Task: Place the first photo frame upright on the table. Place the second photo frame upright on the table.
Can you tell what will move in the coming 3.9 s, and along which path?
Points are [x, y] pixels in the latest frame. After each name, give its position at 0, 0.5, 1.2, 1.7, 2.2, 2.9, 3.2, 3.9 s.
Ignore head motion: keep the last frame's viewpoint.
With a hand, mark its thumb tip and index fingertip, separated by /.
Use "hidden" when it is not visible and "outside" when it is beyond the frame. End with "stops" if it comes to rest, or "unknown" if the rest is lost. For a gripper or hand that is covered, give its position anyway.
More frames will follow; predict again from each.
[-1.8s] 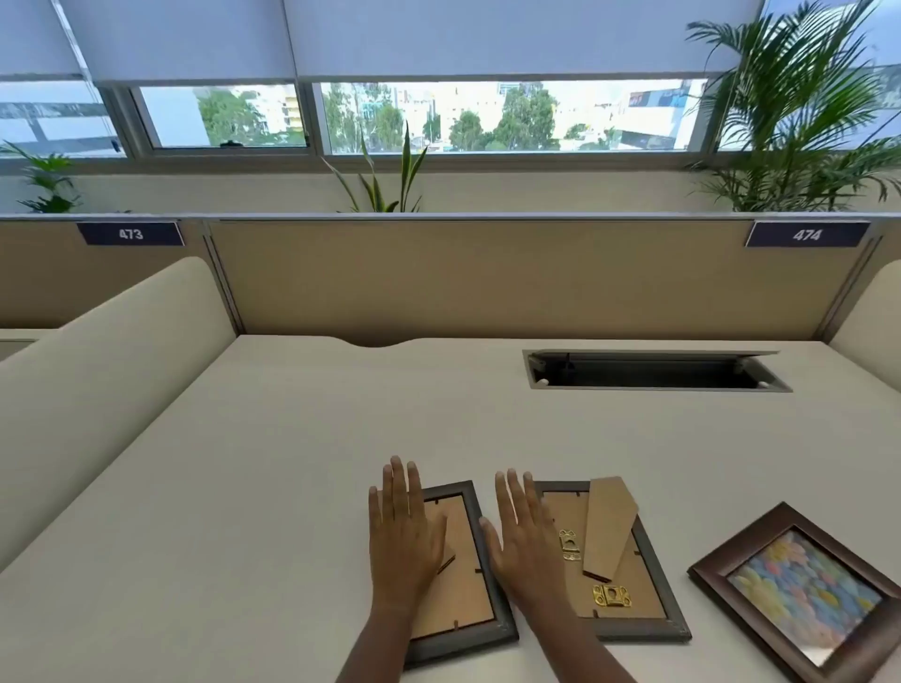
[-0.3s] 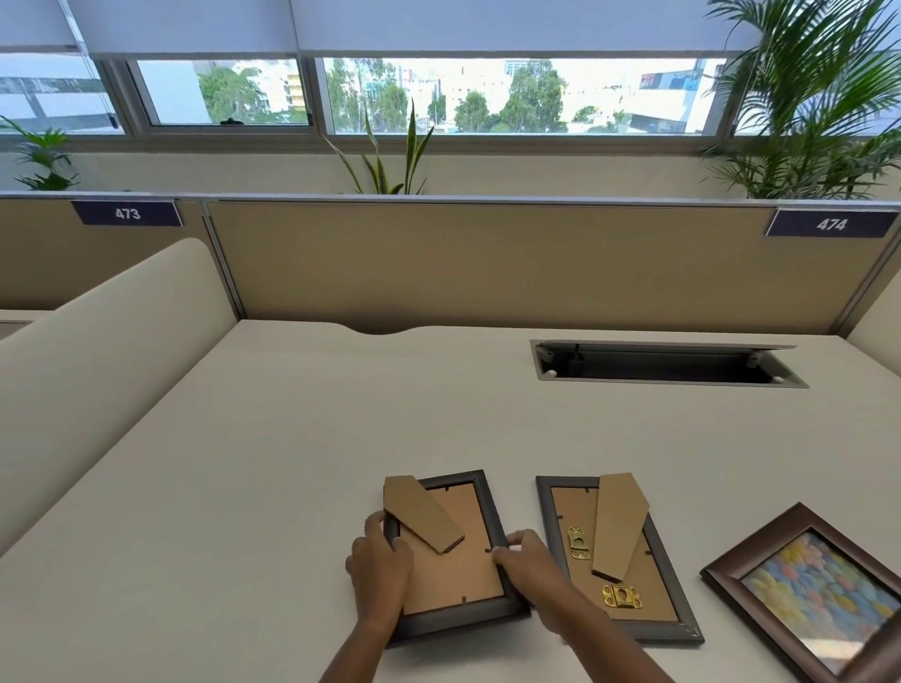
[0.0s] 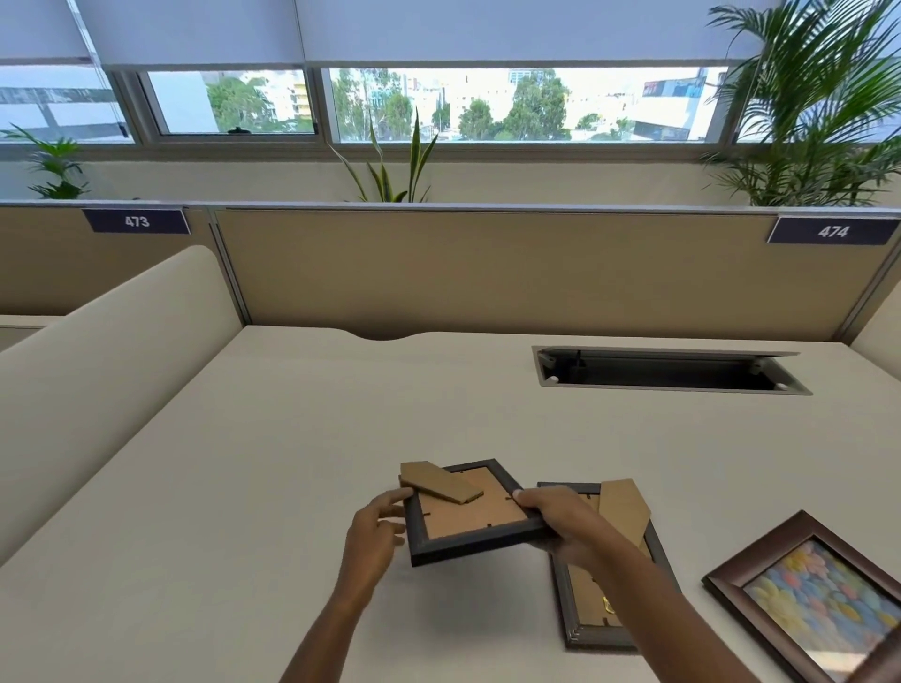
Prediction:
black frame with birthday picture: [469, 511] [443, 452] [442, 476] [430, 484] stops
left hand: [385, 521]/[410, 490] [411, 470]/[407, 448] [403, 450]/[414, 445] [386, 461]/[399, 454] [390, 467]/[403, 455] [480, 563]/[461, 530] [573, 594]/[555, 589] [560, 581]/[549, 565]
right hand: [511, 497]/[510, 504] [527, 449]/[507, 452] [487, 483]/[480, 466] [473, 489]/[467, 471] [475, 495]/[470, 476] [604, 506]/[585, 493] [651, 548]/[652, 526] [677, 553]/[643, 530]

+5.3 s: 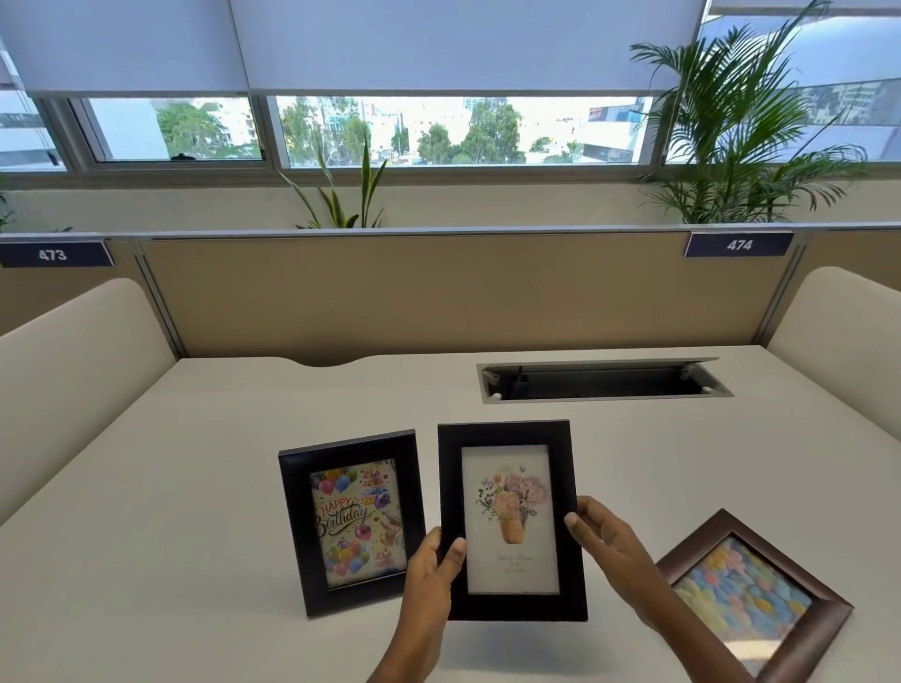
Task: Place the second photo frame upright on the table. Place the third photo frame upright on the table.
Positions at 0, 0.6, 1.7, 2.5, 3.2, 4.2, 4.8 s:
black frame with flower vase picture: [510, 520] [519, 504] [500, 496] stops
brown frame with colorful picture: [742, 603] [742, 603] [742, 603] [742, 603] [693, 595] [671, 525] [668, 528]
left hand: [466, 533]/[440, 517] [482, 529]/[459, 507] [469, 525]/[441, 507] [635, 587]/[614, 551] [630, 597]/[630, 596] [618, 545]/[623, 536] [608, 549]/[615, 533]
right hand: [568, 516]/[549, 508] [549, 517]/[551, 487] [532, 504]/[537, 477] [734, 601]/[758, 589] [741, 612]/[782, 597] [709, 524]/[685, 523] [673, 565]/[658, 536]

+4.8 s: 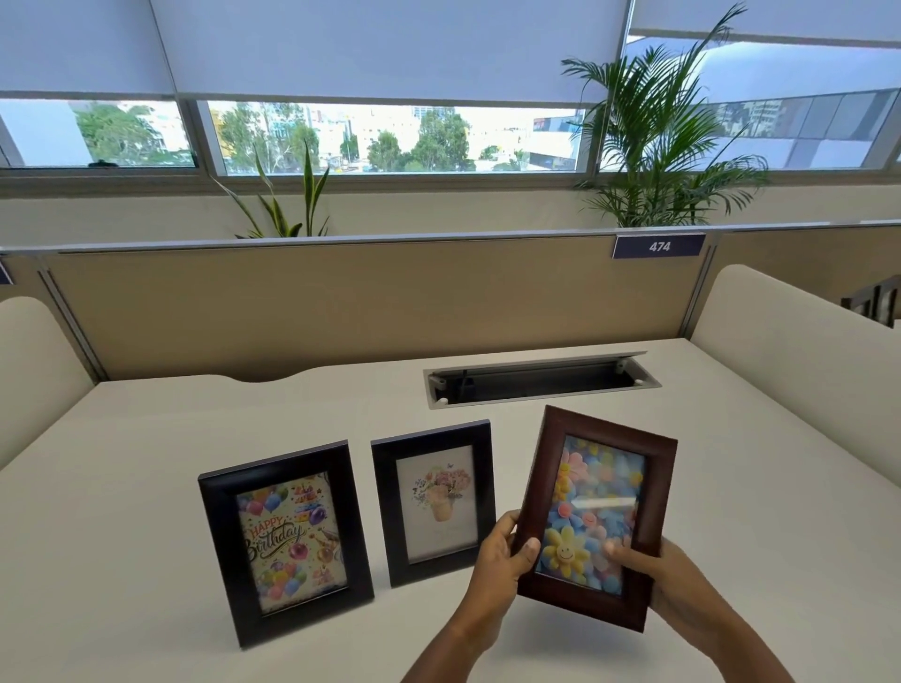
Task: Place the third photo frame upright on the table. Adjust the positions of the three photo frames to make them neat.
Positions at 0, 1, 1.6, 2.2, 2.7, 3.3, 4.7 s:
black frame with birthday picture: [291, 542] [291, 542] [291, 542] [291, 542] [291, 542] [291, 542] [214, 449]
brown frame with colorful picture: [591, 515] [565, 480] stops
left hand: [540, 541]/[546, 525] [544, 556]/[506, 505] [551, 550]/[508, 501] [511, 558]/[526, 528] [387, 487]/[396, 460] [233, 514]/[201, 491] [163, 509]/[163, 497]
right hand: [599, 551]/[588, 525] [585, 474]/[588, 446] [580, 462]/[581, 435] [629, 450]/[635, 436] [446, 441]/[434, 415] [332, 480]/[344, 425] [278, 475]/[276, 455]

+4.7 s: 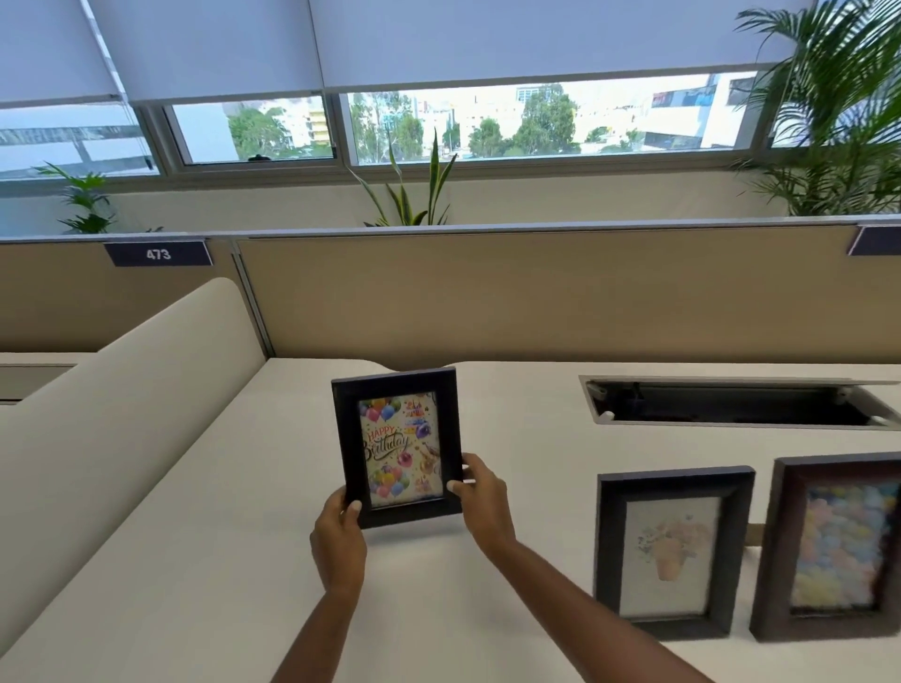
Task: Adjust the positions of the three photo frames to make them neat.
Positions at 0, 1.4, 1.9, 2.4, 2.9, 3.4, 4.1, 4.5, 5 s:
black frame with birthday picture: [400, 449] [362, 432] stops
black frame with flower vase picture: [669, 555] [669, 555] [669, 555] [669, 555] [669, 555] [641, 548] [489, 428] [476, 414] [472, 409]
left hand: [351, 504]/[348, 489] [323, 494]/[316, 484] [350, 530]/[314, 516] [504, 573]/[518, 561] [612, 580]/[610, 555] [580, 582]/[572, 561] [451, 462]/[435, 450] [440, 449]/[425, 440] [446, 444]/[424, 430]
right hand: [458, 484]/[453, 461] [410, 493]/[413, 465] [418, 549]/[436, 493] [536, 651]/[502, 635] [760, 558]/[761, 510] [704, 597]/[710, 556] [542, 458]/[539, 439] [524, 438]/[525, 421] [519, 438]/[519, 422]

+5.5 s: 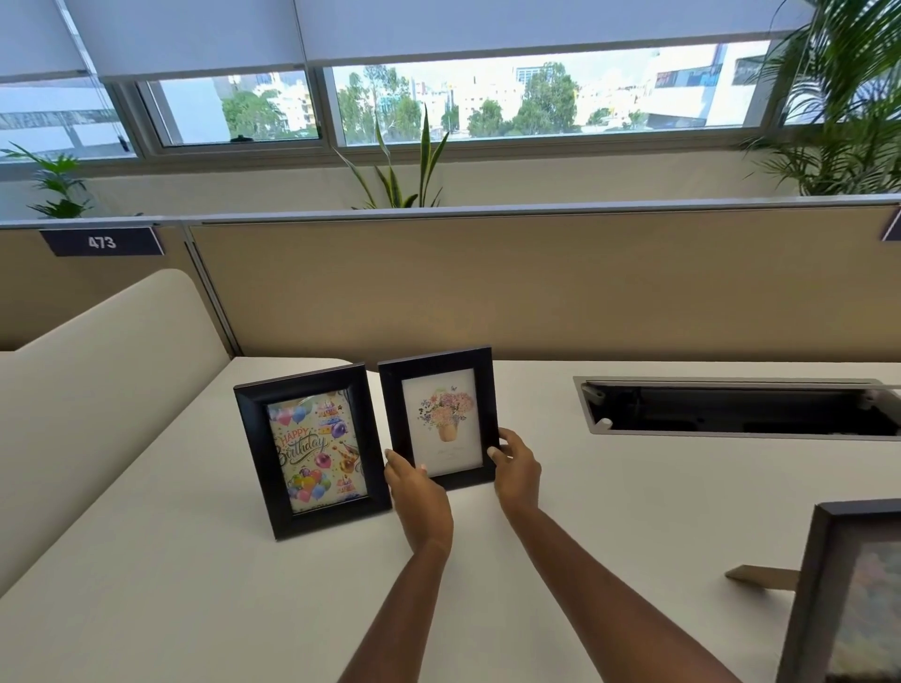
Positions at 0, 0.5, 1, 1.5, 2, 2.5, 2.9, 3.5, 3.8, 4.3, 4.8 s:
brown frame with colorful picture: [863, 603] [863, 603] [863, 603] [863, 603] [863, 603] [868, 600] [845, 590] [615, 438] [586, 419] [564, 409] [559, 404]
left hand: [418, 470]/[386, 450] [420, 478]/[389, 458] [429, 493]/[392, 479] [494, 595]/[472, 558] [686, 632]/[694, 608] [784, 648]/[780, 616] [760, 656]/[771, 633] [555, 496]/[567, 482] [526, 469]/[537, 462] [511, 462]/[505, 442] [544, 472]/[512, 447]
right hand: [498, 452]/[498, 433] [500, 455]/[501, 435] [495, 479]/[513, 451] [522, 600]/[511, 544] [854, 638]/[782, 592] outside outside [680, 475]/[670, 462] [638, 452]/[637, 440] [612, 441]/[614, 429] [604, 435]/[610, 424]

